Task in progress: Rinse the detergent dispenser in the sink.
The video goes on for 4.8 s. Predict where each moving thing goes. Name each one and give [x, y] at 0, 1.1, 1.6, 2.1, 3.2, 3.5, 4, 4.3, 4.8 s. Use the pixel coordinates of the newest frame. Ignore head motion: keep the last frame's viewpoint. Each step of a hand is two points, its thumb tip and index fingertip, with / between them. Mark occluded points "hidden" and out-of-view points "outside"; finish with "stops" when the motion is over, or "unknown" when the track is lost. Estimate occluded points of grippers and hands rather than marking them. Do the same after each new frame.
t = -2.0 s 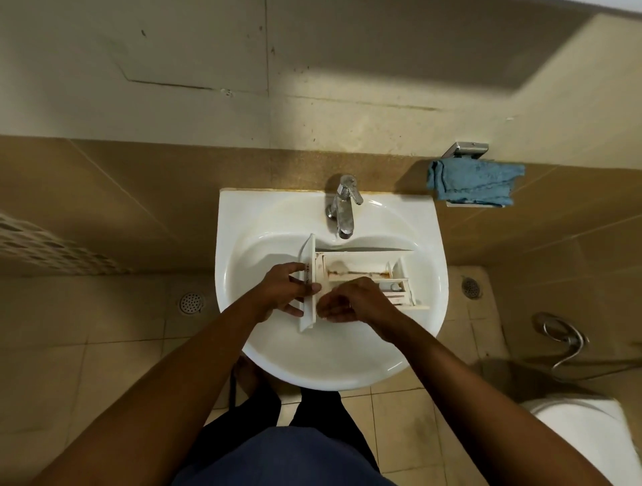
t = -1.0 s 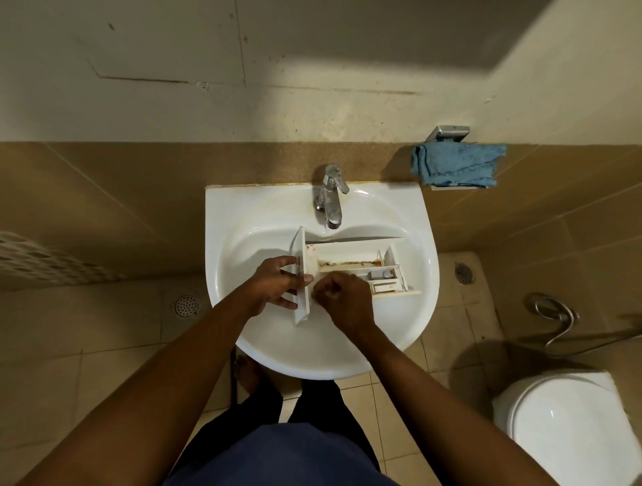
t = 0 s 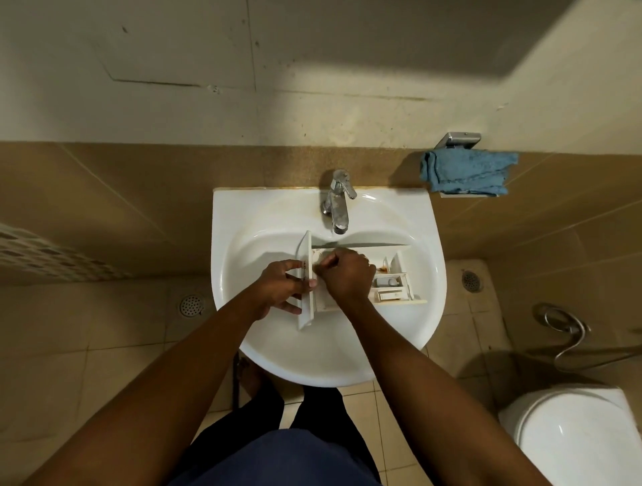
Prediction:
right hand: [317, 265]/[325, 266] [320, 281]/[328, 283] [321, 285]/[333, 288] [322, 292]/[331, 298] [334, 292]/[330, 286] [353, 214]/[344, 218] [343, 224]/[323, 221] [346, 253]/[328, 265] [338, 296]/[330, 303]

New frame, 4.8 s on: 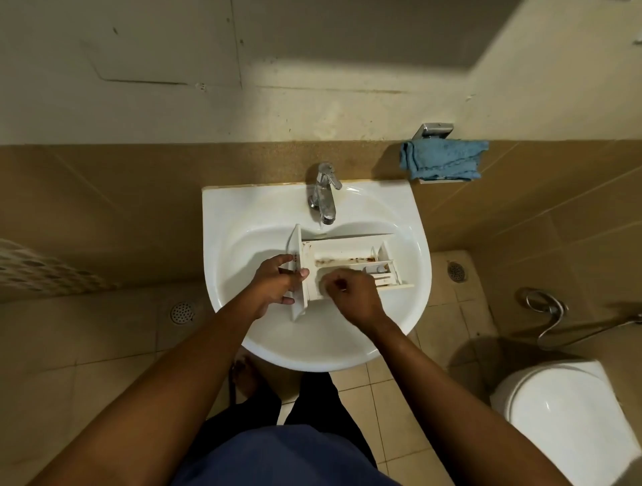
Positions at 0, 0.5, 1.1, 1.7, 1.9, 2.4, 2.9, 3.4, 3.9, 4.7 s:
right hand: [329, 283]/[321, 291] [316, 290]/[319, 289] [315, 274]/[317, 280] [306, 250]/[312, 254] [311, 246]/[314, 251] [304, 251]/[312, 251] [307, 250]/[312, 252] [325, 222]/[321, 221] [322, 230]/[310, 234] [317, 253]/[313, 251]

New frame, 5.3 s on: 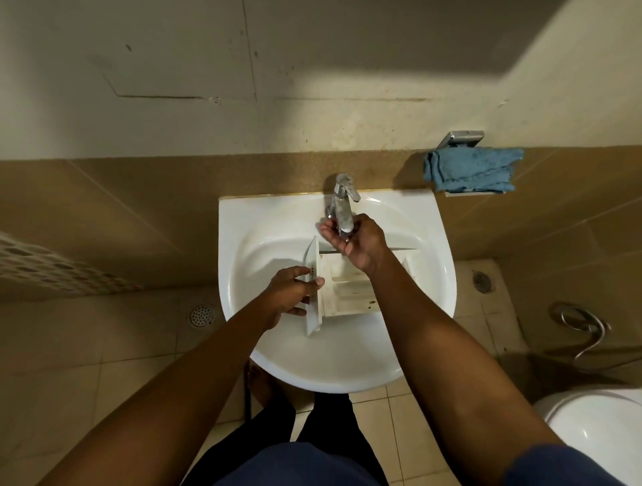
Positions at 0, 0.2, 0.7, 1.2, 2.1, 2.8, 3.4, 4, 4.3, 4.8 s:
left hand: [324, 279]/[312, 269] [327, 288]/[313, 268] [318, 298]/[313, 269] [321, 296]/[313, 269] stops
right hand: [345, 223]/[326, 222] [348, 240]/[330, 247] [345, 284]/[329, 297] [351, 247]/[343, 245] [357, 236]/[352, 236] [324, 265]/[329, 265] [320, 267]/[333, 268] [323, 256]/[335, 261] [332, 272]/[333, 278] [332, 304]/[342, 284]

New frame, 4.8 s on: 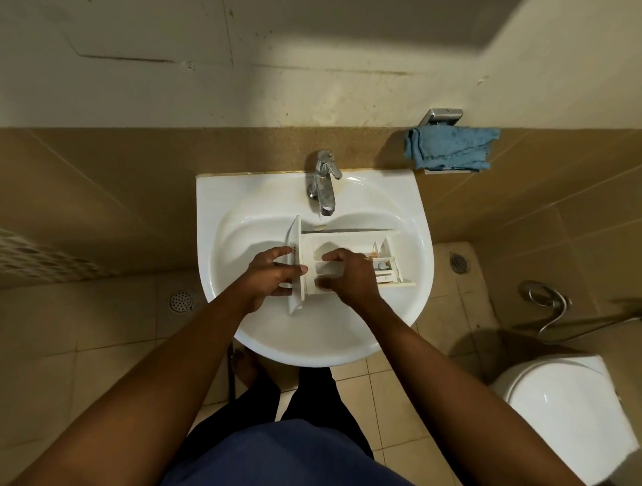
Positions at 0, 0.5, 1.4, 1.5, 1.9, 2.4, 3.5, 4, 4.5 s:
right hand: [314, 282]/[324, 262] [310, 284]/[318, 267] [337, 215]/[327, 221] [337, 205]/[327, 210] [323, 203]/[301, 202] [337, 226]/[318, 235] [321, 298]/[320, 290] [318, 246]/[315, 244] [330, 207]/[311, 205]

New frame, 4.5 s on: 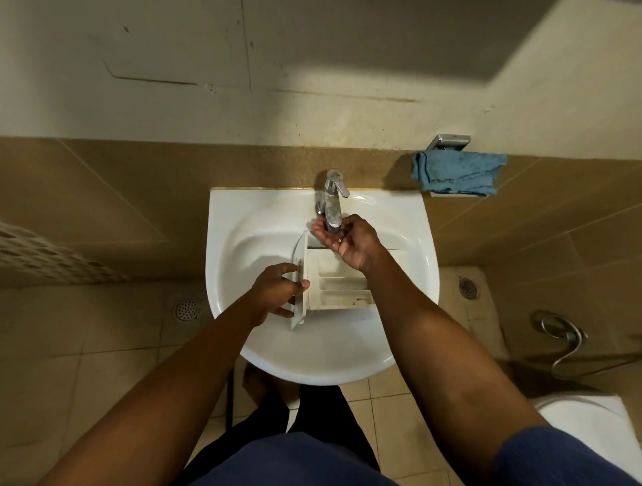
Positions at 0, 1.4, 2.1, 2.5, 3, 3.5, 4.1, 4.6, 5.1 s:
right hand: [337, 225]/[319, 222] [325, 278]/[309, 272] [337, 317]/[314, 300] [316, 306]/[310, 285] [321, 309]/[320, 307] [314, 302]/[320, 304] [344, 218]/[333, 224] [338, 228]/[319, 224] [335, 246]/[319, 252]

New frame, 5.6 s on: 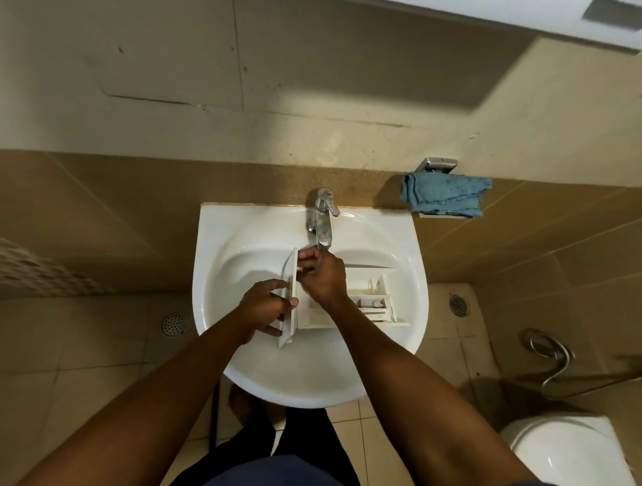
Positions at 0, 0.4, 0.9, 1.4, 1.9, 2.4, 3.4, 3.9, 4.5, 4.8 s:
right hand: [295, 277]/[298, 261] [300, 272]/[302, 257] [315, 263]/[307, 250] [327, 319]/[304, 312] [318, 321]/[304, 324] [331, 346]/[306, 329] [316, 358]/[300, 317] [315, 349]/[306, 327] [312, 328]/[312, 323] [327, 265]/[322, 266]

